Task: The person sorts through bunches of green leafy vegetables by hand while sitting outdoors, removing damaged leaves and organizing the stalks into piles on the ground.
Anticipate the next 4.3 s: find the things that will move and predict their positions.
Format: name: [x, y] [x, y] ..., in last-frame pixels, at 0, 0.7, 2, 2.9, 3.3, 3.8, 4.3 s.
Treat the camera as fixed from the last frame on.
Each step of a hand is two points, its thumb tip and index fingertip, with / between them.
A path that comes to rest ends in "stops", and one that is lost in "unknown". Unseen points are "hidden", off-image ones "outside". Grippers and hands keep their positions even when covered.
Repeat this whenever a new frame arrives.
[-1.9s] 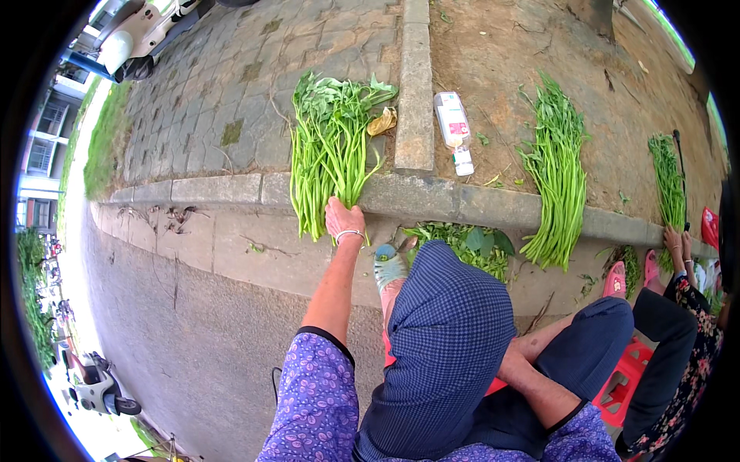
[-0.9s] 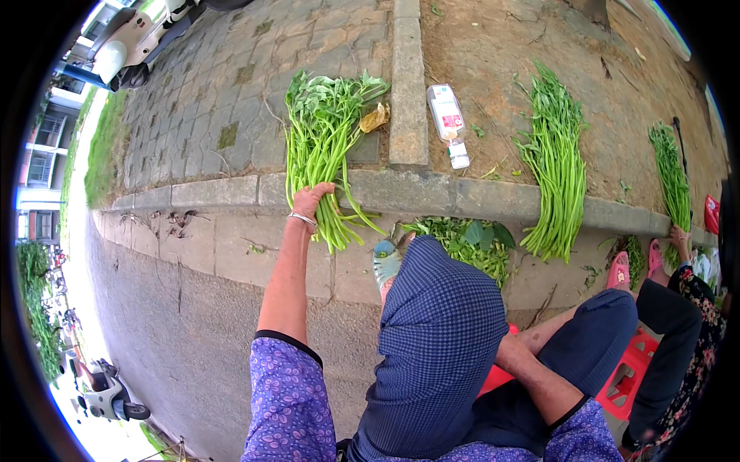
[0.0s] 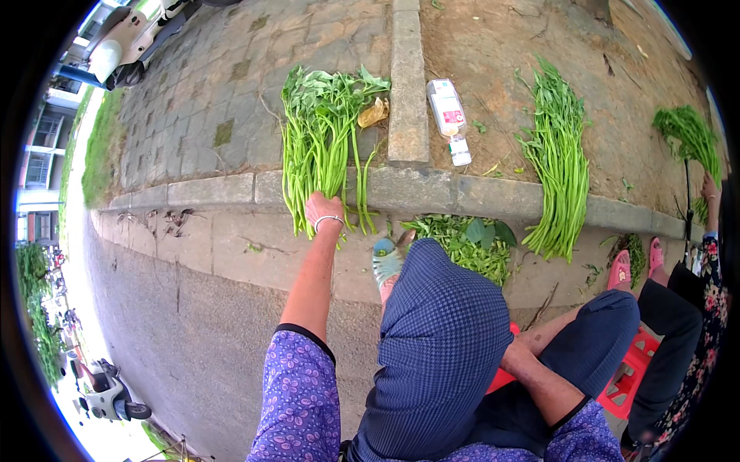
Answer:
handful of water spinach stalks: [316, 159] [314, 159] [313, 154] [240, 28] [300, 40] [525, 338] [550, 281]
left hand: [333, 200]/[324, 202] [331, 182]/[334, 188] [318, 180]/[310, 176] [269, 21]/[265, 38] outside/[337, 5] [546, 340]/[542, 337] [532, 325]/[524, 316]
right hand: [460, 344]/[463, 329] [461, 341]/[457, 320] [460, 344]/[455, 326] [460, 334]/[465, 322] [496, 332]/[497, 315] [567, 336]/[527, 361] [541, 332]/[535, 297]

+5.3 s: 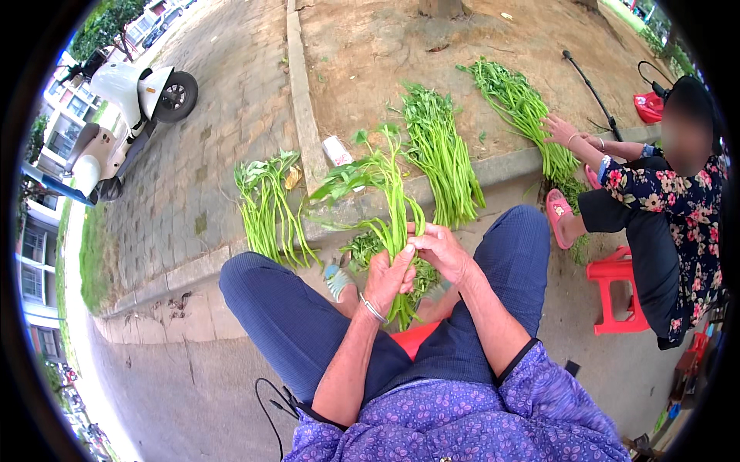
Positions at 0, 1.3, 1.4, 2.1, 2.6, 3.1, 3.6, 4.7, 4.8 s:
handful of water spinach stalks: [397, 225] [411, 233] [411, 233] [425, 231] [421, 232] [411, 228] [399, 223] [393, 219] [394, 218]
left hand: [410, 246]/[413, 257] [427, 268]/[417, 277] [427, 268]/[417, 278] [432, 274]/[421, 279] [427, 272]/[418, 276] [420, 267]/[413, 277] [412, 262]/[411, 277] [406, 258]/[404, 278] [407, 257]/[406, 277]
right hand: [411, 236]/[402, 231] [425, 237]/[421, 218] [426, 236]/[422, 217] [443, 201]/[448, 191] [462, 211]/[460, 208] [465, 221]/[467, 216] [456, 211]/[460, 209] [457, 227]/[452, 222] [458, 222]/[453, 217]

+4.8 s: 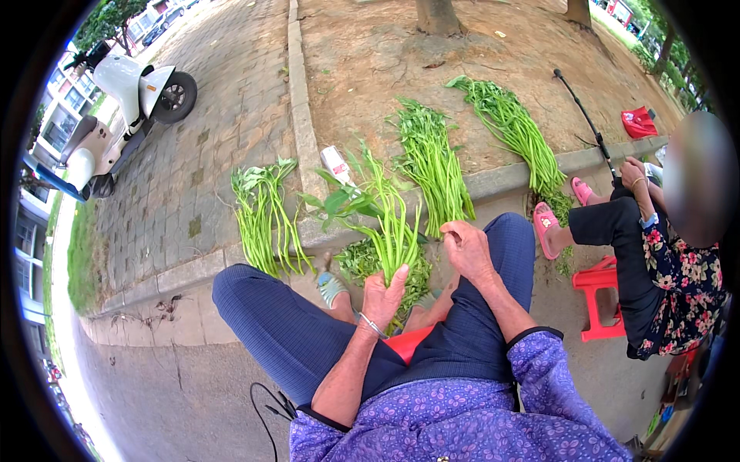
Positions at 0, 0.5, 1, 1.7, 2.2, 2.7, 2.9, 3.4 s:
handful of water spinach stalks: [392, 231] [405, 233] [419, 238] [423, 233] [422, 232] [418, 232] [420, 232] [404, 229]
left hand: [403, 268]/[402, 287] [415, 274]/[409, 287] [425, 276]/[411, 290] [420, 271]/[407, 290] [420, 269]/[408, 287] [420, 268]/[407, 285] [422, 268]/[407, 284] [415, 262]/[403, 274]
right hand: [451, 236]/[446, 231] [432, 216]/[426, 213] [437, 201]/[432, 200] [467, 215]/[465, 214] [477, 217]/[484, 217] [477, 211]/[483, 208] [477, 206]/[482, 206] [473, 205]/[475, 208]

